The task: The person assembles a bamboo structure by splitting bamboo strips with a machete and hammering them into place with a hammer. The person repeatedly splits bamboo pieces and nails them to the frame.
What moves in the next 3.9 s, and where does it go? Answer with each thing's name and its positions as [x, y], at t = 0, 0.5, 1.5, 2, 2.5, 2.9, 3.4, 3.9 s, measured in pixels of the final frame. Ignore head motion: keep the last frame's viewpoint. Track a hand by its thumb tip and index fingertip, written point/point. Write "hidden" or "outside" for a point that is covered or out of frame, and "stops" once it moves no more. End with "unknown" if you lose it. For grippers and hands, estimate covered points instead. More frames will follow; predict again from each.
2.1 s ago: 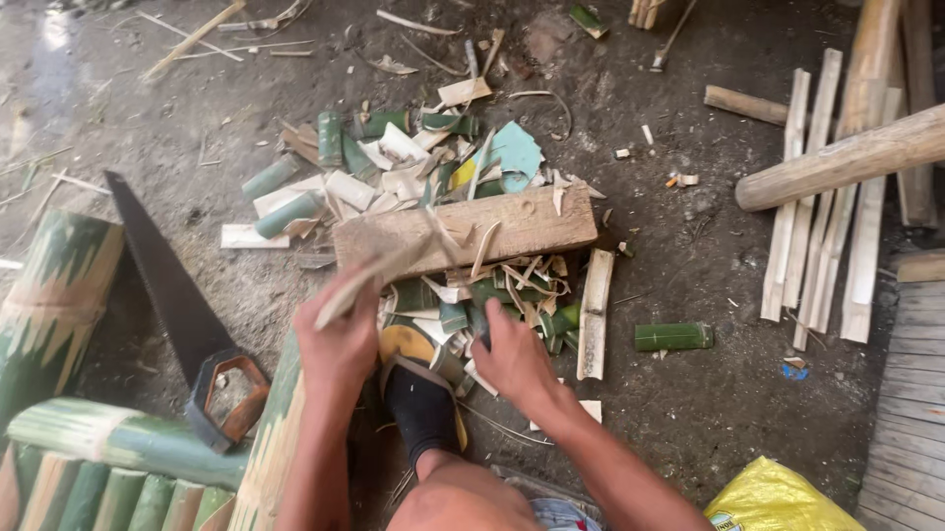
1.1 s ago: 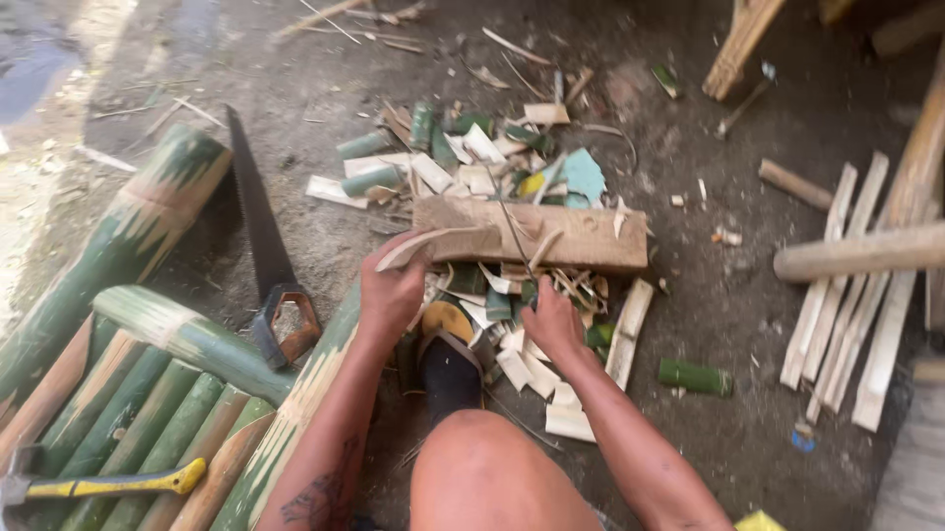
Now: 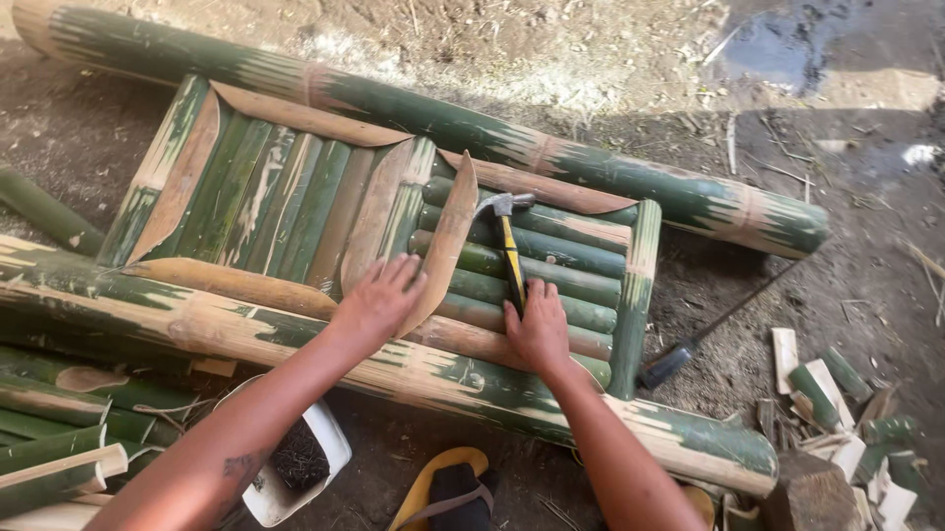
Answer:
curved tan bamboo strip: [447, 243] [417, 218] [403, 245] [403, 245] [403, 245] [403, 245] [437, 177] [436, 174]
yellow and black claw hammer: [509, 248] [539, 254] [409, 280] outside outside [360, 318] [502, 217] [474, 171]
left hand: [406, 302]/[427, 268] [438, 241]/[425, 201] [256, 310]/[270, 301] outside outside [344, 333]/[342, 326] [435, 165]/[433, 162] [433, 179]/[436, 170]
right hand: [507, 305]/[528, 284] [522, 299]/[544, 288] [441, 340]/[433, 327] outside/[335, 524] outside/[341, 528] [409, 359]/[416, 364] [519, 272]/[516, 290] [485, 227]/[496, 241]

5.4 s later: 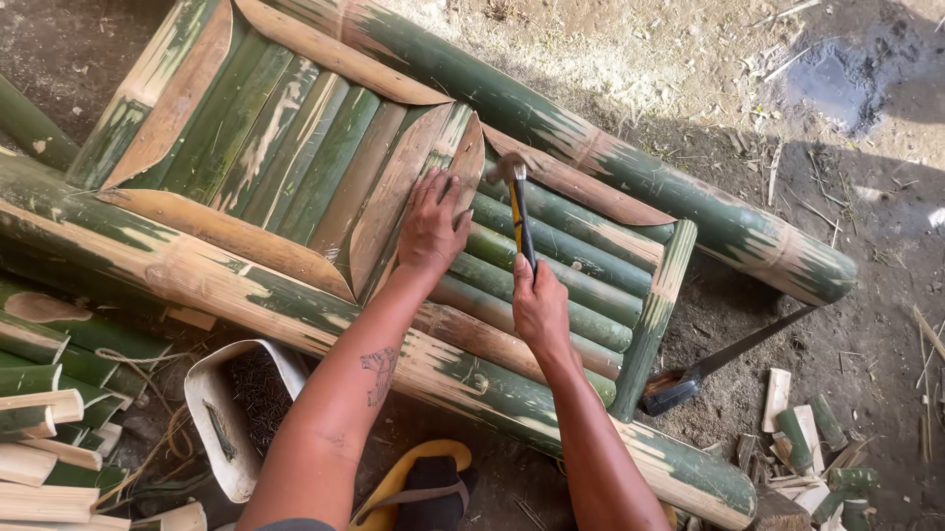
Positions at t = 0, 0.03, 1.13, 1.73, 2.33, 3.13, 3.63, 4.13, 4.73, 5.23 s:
curved tan bamboo strip: [462, 180] [464, 181] [466, 170] [467, 169] [451, 198] stops
yellow and black claw hammer: [521, 218] [522, 210] [507, 172] [499, 165] outside [335, 381] [473, 286] [478, 297] [463, 302] [488, 304]
left hand: [472, 211]/[458, 172] [472, 211]/[459, 173] [473, 209]/[459, 173] [481, 201]/[463, 162] outside [286, 410]/[284, 401] [399, 249]/[397, 237] [417, 253]/[421, 249] [424, 251]/[425, 254] [426, 284]/[371, 220]
right hand: [521, 256]/[527, 278] [522, 255]/[528, 276] [505, 215]/[516, 229] [502, 207]/[516, 226] outside/[329, 519] [367, 416]/[390, 427] [483, 327]/[493, 346] [487, 336]/[494, 364] [474, 340]/[487, 356] [499, 368]/[508, 384]

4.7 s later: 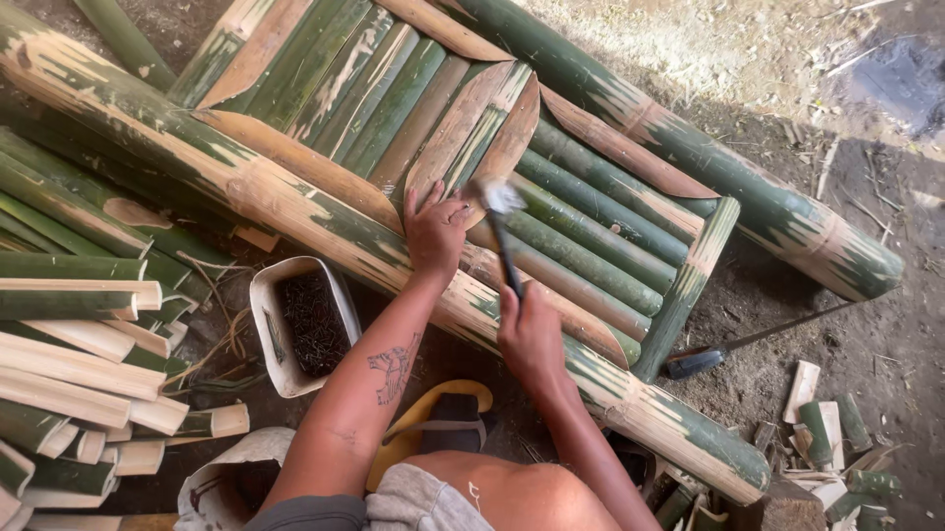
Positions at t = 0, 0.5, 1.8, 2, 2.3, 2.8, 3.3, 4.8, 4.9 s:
yellow and black claw hammer: [503, 248] [528, 250] [546, 256] [512, 224] [496, 235] [474, 266] [376, 319] [589, 245] [523, 223]
left hand: [470, 202]/[470, 206] [467, 237]/[422, 170] [467, 243]/[415, 155] [467, 245]/[416, 154] [469, 244]/[417, 153] [369, 241]/[355, 216] [335, 309]/[332, 304] [497, 190]/[494, 157] [489, 190]/[482, 157]
right hand: [511, 283]/[520, 303] [533, 308]/[538, 328] [510, 289]/[515, 304] [505, 278]/[514, 296] [501, 282]/[513, 298] [480, 309]/[492, 318] [399, 354]/[417, 359] [546, 266]/[535, 273] [527, 259]/[518, 271]

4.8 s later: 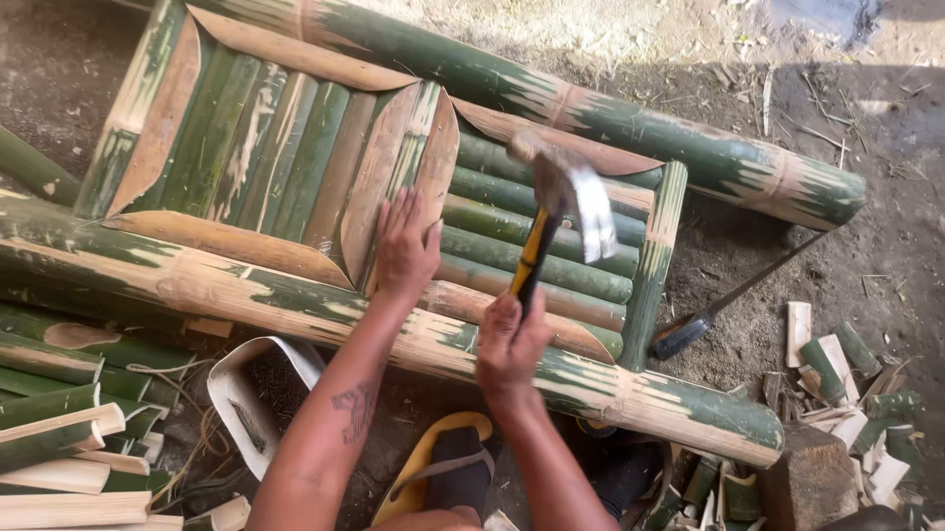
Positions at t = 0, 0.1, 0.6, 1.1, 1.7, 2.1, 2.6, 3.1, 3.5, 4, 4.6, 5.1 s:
yellow and black claw hammer: [536, 248] [466, 242] [490, 229] [424, 217] hidden hidden hidden hidden hidden hidden hidden hidden
left hand: [437, 211]/[424, 179] [427, 213]/[412, 182] [419, 210]/[409, 178] [370, 228]/[358, 205] outside outside outside outside outside outside outside [935, 480]/outside
right hand: [497, 282]/[490, 290] [479, 277]/[476, 289] [471, 279]/[470, 296] [421, 280]/[441, 260] outside outside outside outside outside outside outside outside

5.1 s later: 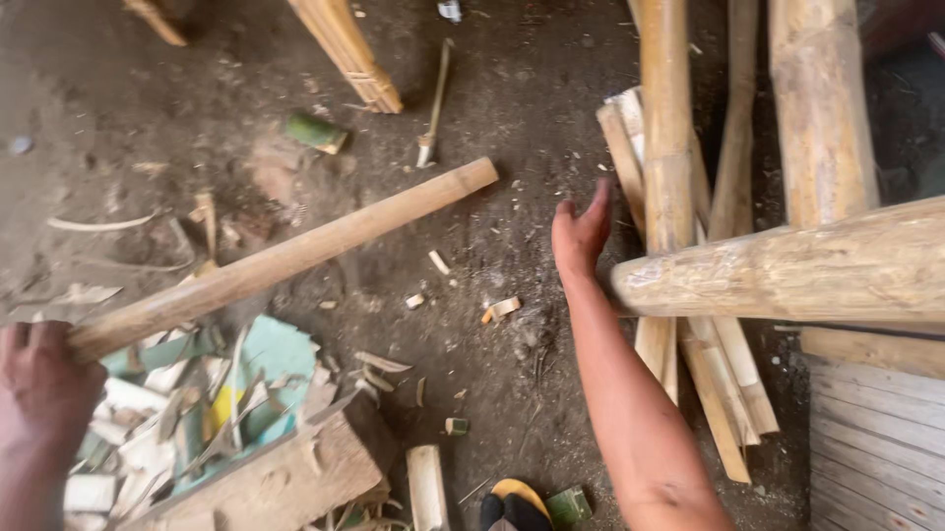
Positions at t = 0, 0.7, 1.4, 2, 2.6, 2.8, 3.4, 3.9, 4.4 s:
machete with dark handle: outside outside outside outside outside outside outside outside [204, 530]
long tan bamboo slat: [273, 265] [225, 412] outside outside outside outside outside outside outside
left hand: [85, 352]/[74, 335] outside outside outside outside outside outside outside outside
right hand: [561, 199]/[612, 174] [368, 412]/[387, 378] outside outside outside outside outside outside outside

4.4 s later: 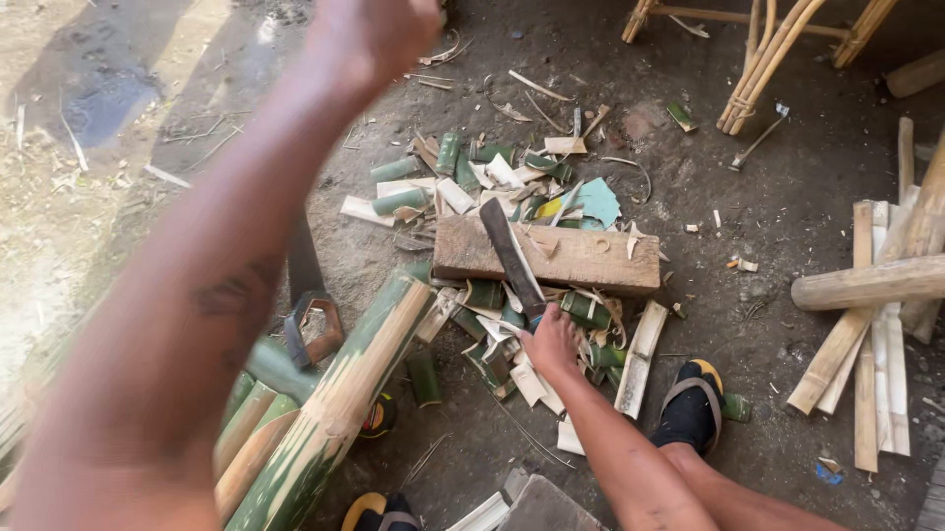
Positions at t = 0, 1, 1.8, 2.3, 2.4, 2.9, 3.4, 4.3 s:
machete with dark handle: [517, 268] [508, 233] [492, 228] [488, 229] [480, 205] [479, 202] [484, 198] [483, 230]
long tan bamboo slat: [275, 282] [292, 196] [302, 193] [299, 192] [305, 193] [299, 186] [296, 196] [280, 202]
left hand: outside/[420, 16] [393, 230]/[365, 232] [396, 229]/[378, 230] [398, 231]/[373, 230] [397, 232]/[374, 226] [393, 230]/[378, 222] [389, 224]/[363, 227] [372, 230]/[362, 231]
right hand: [515, 328]/[551, 302] [533, 307]/[546, 287] [518, 287]/[528, 273] [519, 287]/[527, 269] [521, 286]/[529, 266] [521, 286]/[530, 265] [519, 284]/[529, 269] [514, 296]/[524, 277]

